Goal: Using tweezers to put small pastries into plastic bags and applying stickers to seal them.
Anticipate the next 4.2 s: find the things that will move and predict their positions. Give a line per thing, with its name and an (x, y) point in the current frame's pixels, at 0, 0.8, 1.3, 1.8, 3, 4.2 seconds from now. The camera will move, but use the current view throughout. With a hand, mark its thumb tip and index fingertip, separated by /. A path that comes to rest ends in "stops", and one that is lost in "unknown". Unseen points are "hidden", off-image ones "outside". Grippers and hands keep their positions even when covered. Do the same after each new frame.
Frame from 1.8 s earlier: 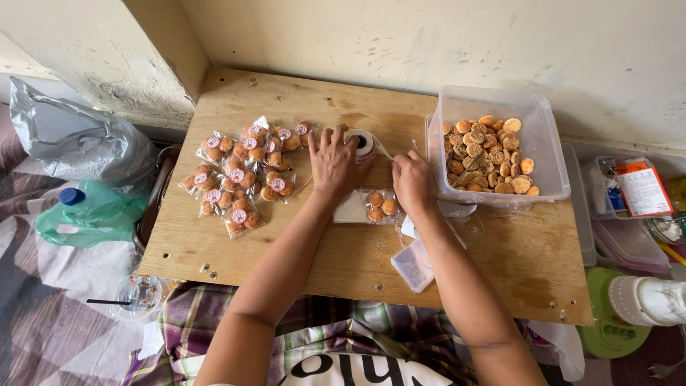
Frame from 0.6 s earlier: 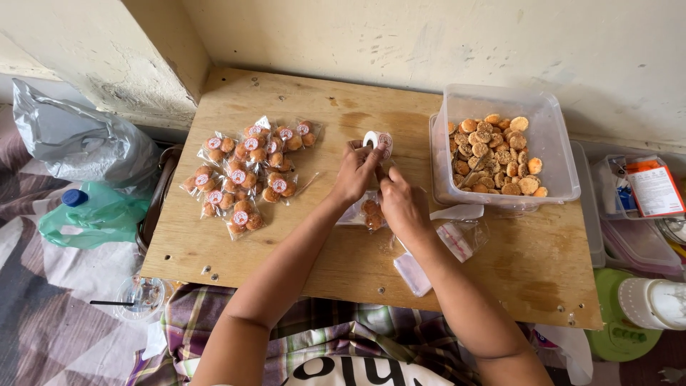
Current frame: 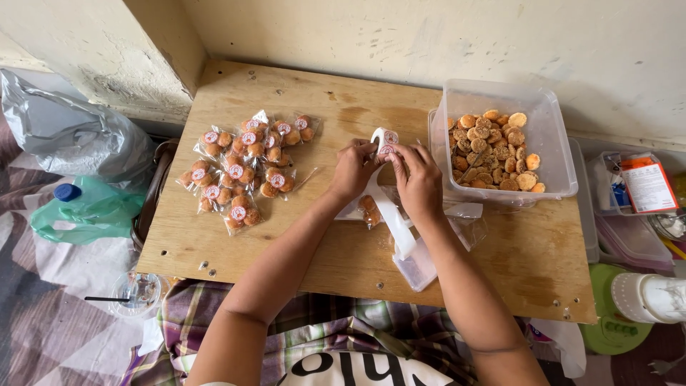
small clear bag filled with pastries: (370, 210) (370, 210) (370, 210) (370, 210) (380, 215) (385, 159)
round pink sticker: hidden hidden hidden (393, 148) (405, 146) (418, 130)
left hand: (391, 156)/(376, 163) (383, 159)/(382, 149) (380, 159)/(383, 150) (389, 159)/(379, 155) (379, 212)/(374, 196) (392, 162)/(389, 151)
right hand: (393, 154)/(393, 146) (392, 154)/(395, 151) (396, 153)/(401, 154) (399, 150)/(404, 154) (402, 158)/(405, 149) (397, 152)/(421, 127)

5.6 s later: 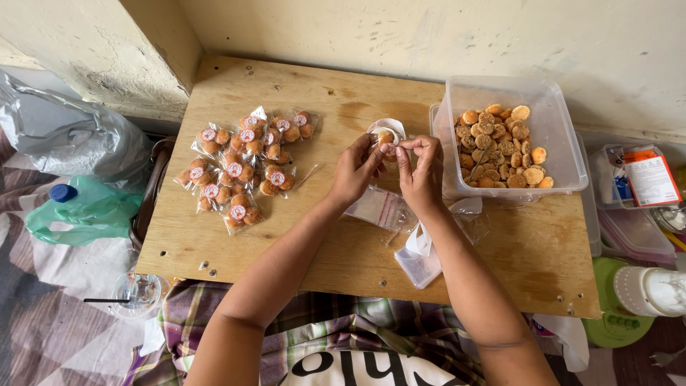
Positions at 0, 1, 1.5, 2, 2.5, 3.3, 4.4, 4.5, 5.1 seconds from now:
small clear bag filled with pastries: (386, 145) (383, 146) (384, 148) (371, 150) (256, 151) (254, 157) stops
round pink sticker: (387, 148) (384, 151) (384, 148) (371, 145) (325, 148) (258, 153) stops
left hand: (386, 146)/(386, 144) (385, 150)/(383, 146) (379, 140)/(380, 148) (364, 140)/(370, 134) (257, 158)/(255, 145) (354, 196)/(360, 176) (390, 166)/(392, 164) (390, 165)/(391, 163) (394, 164)/(403, 162)
right hand: (396, 148)/(408, 146) (392, 142)/(413, 141) (395, 148)/(400, 141) (386, 162)/(376, 153) (306, 162)/(287, 153) (344, 192)/(347, 208) (376, 178)/(376, 178) (374, 181)/(377, 181) (383, 178)/(388, 176)

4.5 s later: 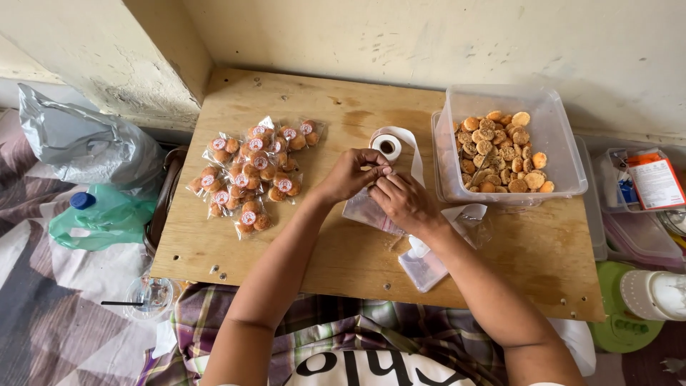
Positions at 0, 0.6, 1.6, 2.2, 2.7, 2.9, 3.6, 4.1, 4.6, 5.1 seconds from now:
thin clear plastic strip: hidden hidden (391, 162) (392, 172) (397, 175) (396, 173) (399, 169) (417, 194) (466, 218) (585, 193)
left hand: (389, 172)/(390, 170) (393, 172)/(402, 169) (383, 157)/(385, 148) (392, 173)/(385, 164) (390, 175)/(397, 177) (392, 171)/(396, 177) (405, 174)/(404, 171) (413, 193)/(414, 192) (424, 200)/(428, 187) (407, 188)/(413, 181)
right hand: (374, 188)/(377, 188) (383, 185)/(387, 183) (393, 174)/(397, 167) (395, 178)/(394, 166) (398, 176)/(397, 171) (397, 175)/(396, 169) (406, 173)/(408, 165) (420, 199)/(419, 194) (474, 228)/(477, 223) (596, 190)/(599, 184)

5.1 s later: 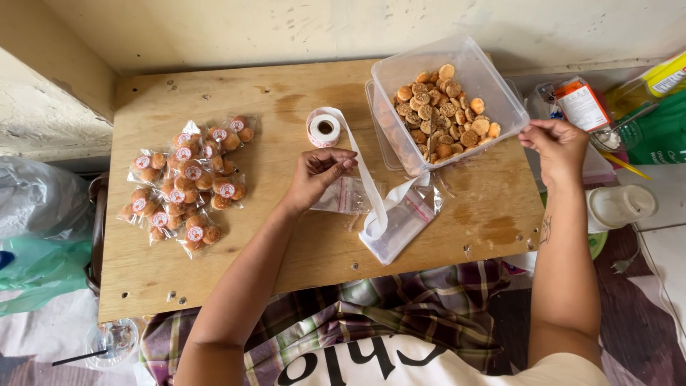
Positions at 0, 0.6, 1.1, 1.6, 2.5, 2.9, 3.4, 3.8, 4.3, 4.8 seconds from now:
thin stack of clear plastic bags: (340, 196) (340, 196) (336, 192) (308, 188) (320, 202) (320, 201) (319, 203) (321, 203) (319, 203) (328, 206)
thin clear plastic strip: (519, 134) hidden hidden hidden (479, 166) (483, 160) (487, 159) (515, 143) hidden hidden
left hand: (348, 166)/(353, 158) (320, 149)/(314, 147) (343, 207)/(343, 171) (327, 185)/(324, 158) (337, 201)/(334, 187) (335, 199)/(335, 186) (332, 200)/(337, 173) (333, 199)/(336, 173) (332, 200)/(335, 172) (345, 202)/(343, 195)
right hand: (527, 129)/(529, 122) (556, 129)/(569, 112) (353, 196)/(340, 196) (354, 157)/(351, 133) (498, 173)/(487, 166) (490, 172)/(489, 159) (509, 175)/(500, 157) (515, 156)/(544, 146) (553, 149)/(567, 129) (358, 181)/(364, 158)

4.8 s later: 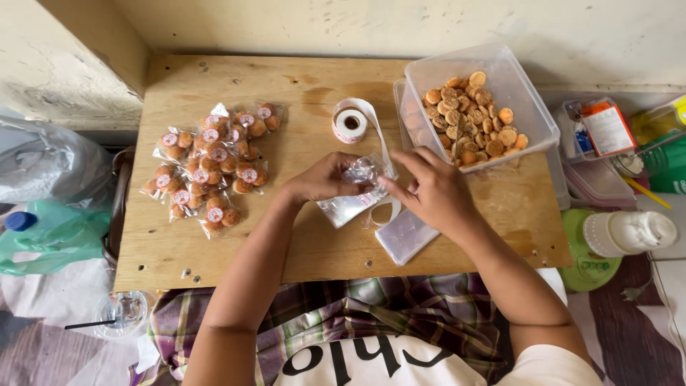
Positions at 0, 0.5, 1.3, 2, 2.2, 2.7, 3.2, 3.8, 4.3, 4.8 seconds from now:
single small clear plastic bag: (364, 172) (381, 135) (350, 126) stops
metal tweezers: (456, 145) hidden hidden (424, 147) (449, 125) (481, 93) (454, 104) (437, 93) (447, 89) (444, 93)
clear plastic tub of pastries: (479, 109) (479, 109) (470, 108) (456, 112) stops
left hand: (370, 196)/(369, 189) (384, 191)/(379, 144) (342, 124)/(345, 128) (341, 125)/(347, 124) (342, 124)/(347, 122) (338, 122)/(337, 116) (343, 123)/(342, 126) (342, 122)/(342, 129) (345, 124)/(348, 125) (345, 129)/(352, 131)
right hand: (387, 176)/(394, 153) (413, 118)/(411, 124) (413, 139)/(423, 141) (430, 148)/(431, 150) (470, 134)/(462, 141) (488, 115)/(502, 107) (470, 110)/(480, 103) (462, 100)/(452, 94) (469, 88)/(466, 82) (462, 98)/(462, 77)

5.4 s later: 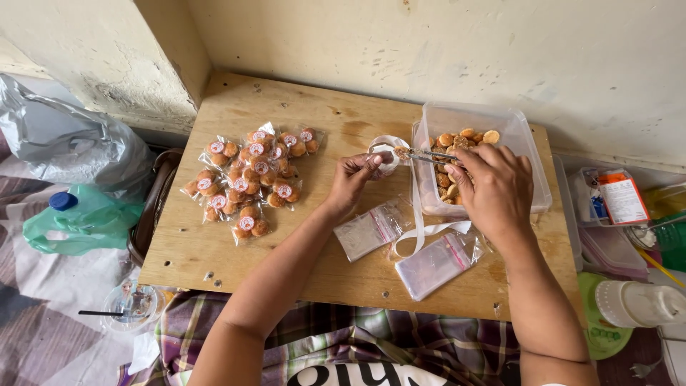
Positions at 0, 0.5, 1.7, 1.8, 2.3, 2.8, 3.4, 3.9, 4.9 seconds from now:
single small clear plastic bag: (386, 160) (388, 165) (388, 174) (390, 173) (380, 156) (379, 149) (379, 150) (380, 151) (388, 157)
metal tweezers: (429, 155) (425, 162) (408, 176) (409, 176) (497, 147) (481, 165) (475, 148) (482, 154) (457, 171)
small round pastry: (401, 152) (394, 160) (381, 178) (381, 178) (365, 167) (363, 161) (363, 163) (364, 163) hidden
left hand: (385, 157)/(385, 171) (382, 160)/(389, 151) (385, 165)/(394, 165) (387, 164)/(394, 164) (364, 144)/(381, 143) (357, 142)/(368, 135) (358, 141)/(367, 135) (359, 143)/(369, 137) (372, 149)/(385, 143)
right hand: (450, 166)/(458, 154) (447, 171)/(448, 162) (428, 179)/(431, 172) (428, 178)/(432, 172) (511, 153)/(518, 145) (501, 163)/(510, 176) (495, 150)/(498, 153) (501, 157)/(507, 157) (475, 172)/(479, 167)

